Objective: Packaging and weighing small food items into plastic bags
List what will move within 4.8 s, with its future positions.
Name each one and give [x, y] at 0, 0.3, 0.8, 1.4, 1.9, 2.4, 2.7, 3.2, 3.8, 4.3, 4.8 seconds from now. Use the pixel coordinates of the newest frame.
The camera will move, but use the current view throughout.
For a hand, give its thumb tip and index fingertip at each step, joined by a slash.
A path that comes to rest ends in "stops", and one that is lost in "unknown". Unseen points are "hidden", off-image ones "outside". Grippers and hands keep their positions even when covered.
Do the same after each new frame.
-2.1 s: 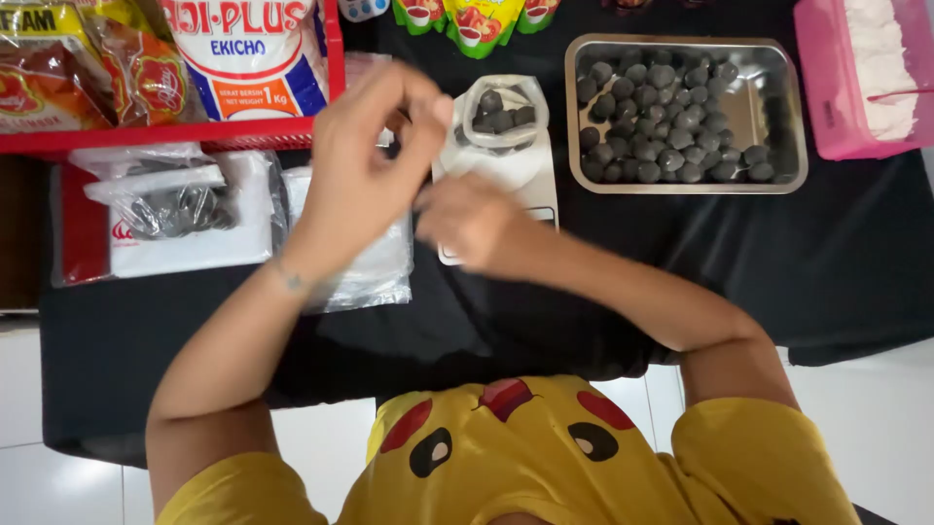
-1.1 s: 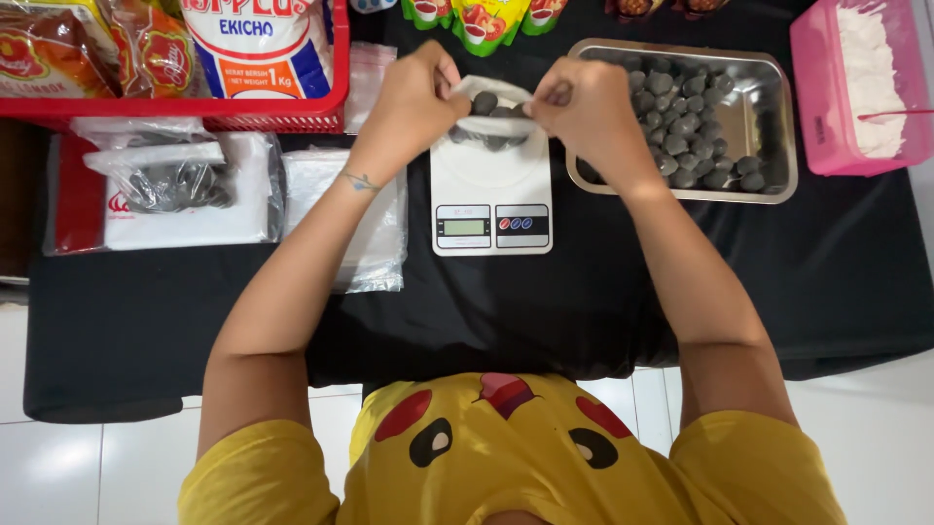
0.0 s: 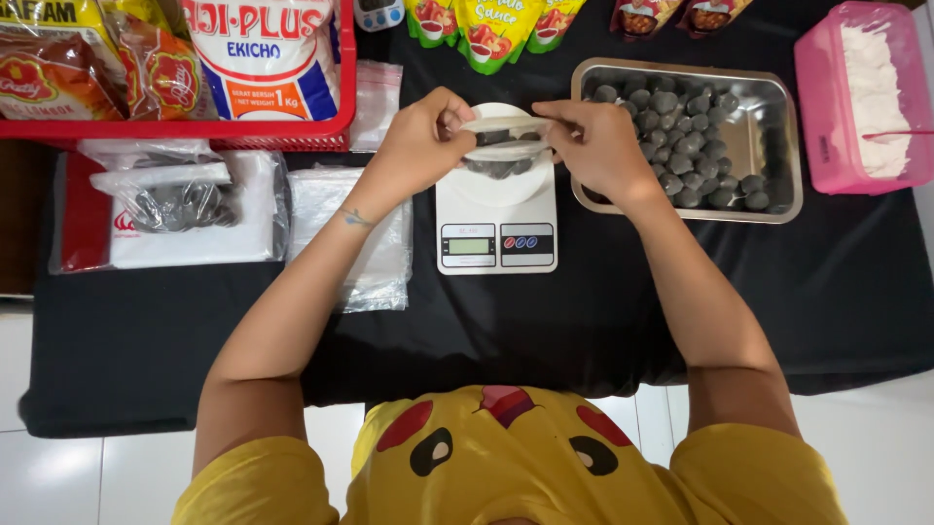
clear plastic bag of dark balls: [502, 146] [507, 144] [513, 140] [517, 136] [514, 138] [506, 151] [504, 143] [505, 149] [516, 142] [517, 132] [513, 148]
left hand: [464, 138]/[470, 127] [479, 114]/[481, 111] [481, 119]/[474, 103] [464, 112]/[473, 81] [465, 111]/[463, 100] [473, 135]/[475, 119] [448, 104]/[459, 99] [465, 116]/[453, 98] [468, 94]/[472, 52] [465, 89]/[469, 68] [477, 126]/[485, 112]
right hand: [545, 127]/[534, 107] [558, 105]/[534, 104] [556, 126]/[548, 99] [578, 98]/[555, 82] [576, 110]/[561, 88] [555, 125]/[538, 107] [576, 105]/[552, 90] [564, 116]/[555, 89] [588, 88]/[577, 47] [593, 90]/[580, 56] [565, 120]/[553, 97]

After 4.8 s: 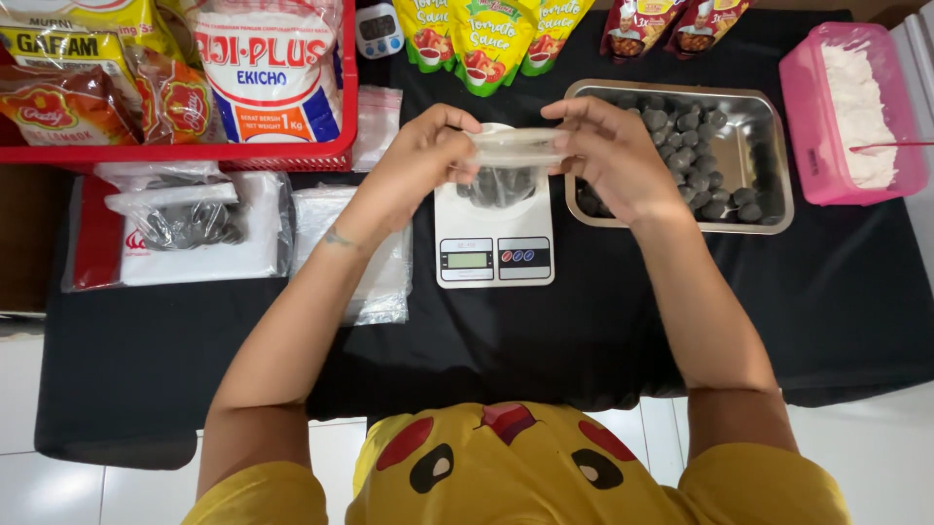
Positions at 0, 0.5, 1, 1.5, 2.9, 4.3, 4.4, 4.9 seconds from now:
clear plastic bag of dark balls: [505, 166] [503, 156] [506, 152] [504, 151] [502, 143] [516, 124] [518, 123] [528, 119]
left hand: [472, 146]/[479, 133] [452, 117]/[450, 105] [468, 120]/[477, 81] [450, 98]/[458, 87] [462, 90]/[476, 46] [473, 51]/[469, 23] [476, 50]/[470, 22] [464, 42]/[441, 49]
right hand: [555, 139]/[543, 118] [574, 122]/[561, 95] [565, 120]/[566, 78] [571, 98]/[561, 73] [588, 92]/[578, 43] [622, 77]/[598, 9] [623, 77]/[598, 9] [627, 46]/[613, 32]

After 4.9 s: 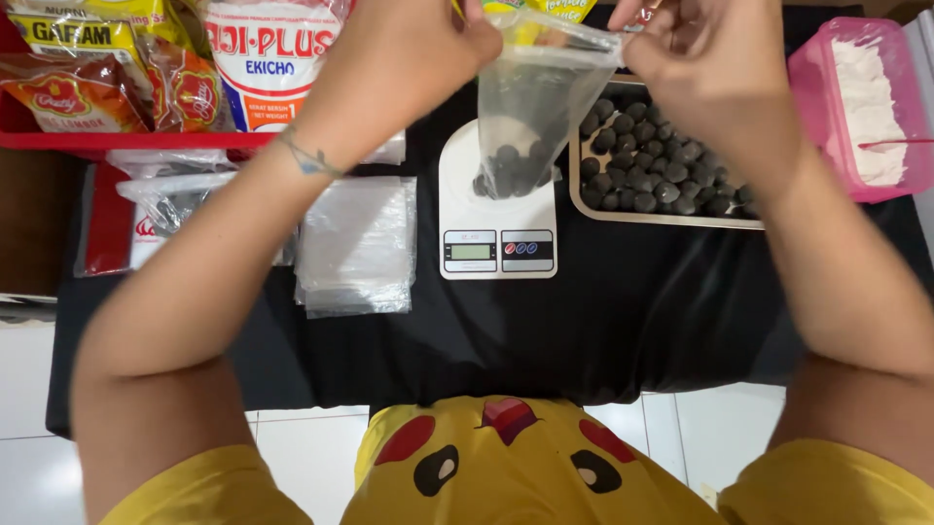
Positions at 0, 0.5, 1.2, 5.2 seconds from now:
clear plastic bag of dark balls: [531, 111] [506, 92] [519, 93] [521, 84]
left hand: [469, 33]/[446, 40] [434, 7]/outside [484, 8]/[438, 26] [508, 196]/[499, 137]
right hand: [630, 39]/[617, 24] [608, 8]/outside [610, 35]/[606, 3] unknown

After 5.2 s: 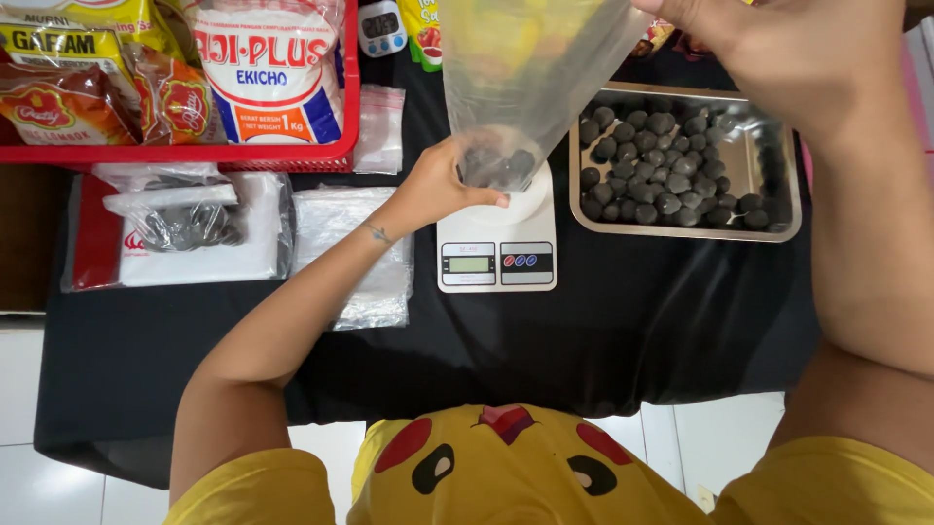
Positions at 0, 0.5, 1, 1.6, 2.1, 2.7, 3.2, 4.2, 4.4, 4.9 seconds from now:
clear plastic bag of dark balls: [520, 88] [527, 95] [529, 95] [525, 95] [514, 98] [515, 107] [513, 119] [512, 152] [509, 153] [518, 155]
left hand: [506, 201]/[497, 141] [504, 132]/[511, 132] [513, 133]/[512, 124] [511, 133]/[509, 123] [493, 168]/[493, 145] [496, 129]/[498, 122] [474, 109]/[436, 106] [474, 116]/[468, 118] [471, 114]/[465, 116] [475, 120]/[467, 108]

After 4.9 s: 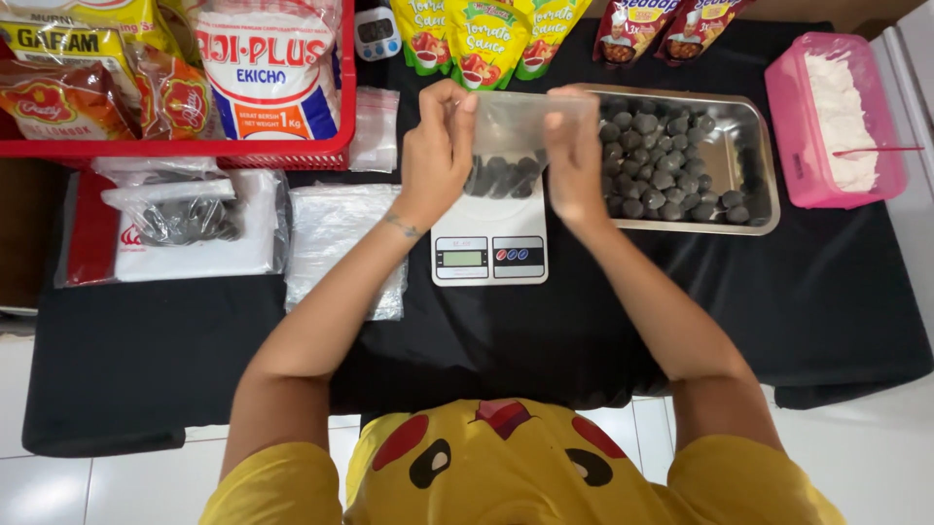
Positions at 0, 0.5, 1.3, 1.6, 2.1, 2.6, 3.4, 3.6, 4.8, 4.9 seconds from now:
clear plastic bag of dark balls: [509, 144] [502, 141] [502, 140] [499, 140] [504, 130] [512, 130] [501, 107] [499, 101] [500, 108] [499, 109]
left hand: [468, 109]/[461, 99] [494, 106]/[487, 96] [500, 111]/[496, 107] [496, 104]/[501, 108] [457, 77]/[463, 108] [464, 80]/[471, 92] [455, 51]/[460, 72] [459, 50]/[449, 51] [470, 96]/[468, 67] [470, 96]/[465, 61]
right hand: [559, 117]/[554, 102] [535, 105]/[525, 98] [523, 103]/[524, 105] [509, 102]/[511, 122] [563, 84]/[558, 90] [579, 84]/[569, 97] [570, 51]/[560, 71] [567, 58]/[586, 56] [546, 96]/[557, 67] [547, 95]/[558, 68]

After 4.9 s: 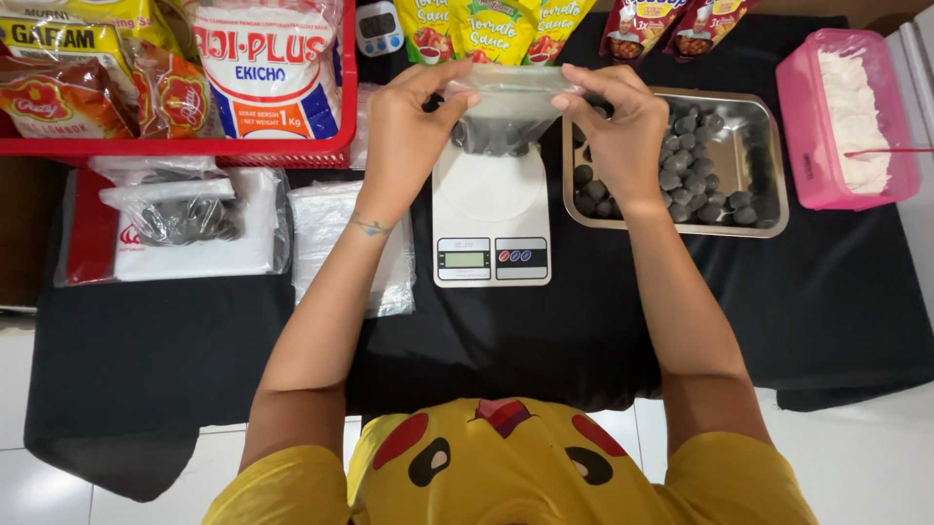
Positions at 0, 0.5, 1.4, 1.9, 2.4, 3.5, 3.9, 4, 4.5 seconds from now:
clear plastic bag of dark balls: [505, 111] [506, 116] [507, 126] [509, 126] [510, 121] [512, 122] [522, 122] [524, 121] [512, 125]
left hand: [475, 97]/[471, 61] [472, 96]/[472, 78] [458, 88]/[464, 89] [480, 102]/[461, 64] [488, 119]/[446, 46] [476, 110]/[484, 67] [485, 131]/[493, 61] [485, 129]/[493, 60] [477, 120]/[470, 62]
right hand: [555, 97]/[566, 69] [558, 96]/[565, 85] [575, 86]/[573, 86] [555, 103]/[584, 52] [530, 120]/[539, 88] [583, 86]/[567, 104] [600, 79]/[584, 88] [600, 75]/[585, 86] [582, 59]/[566, 66]

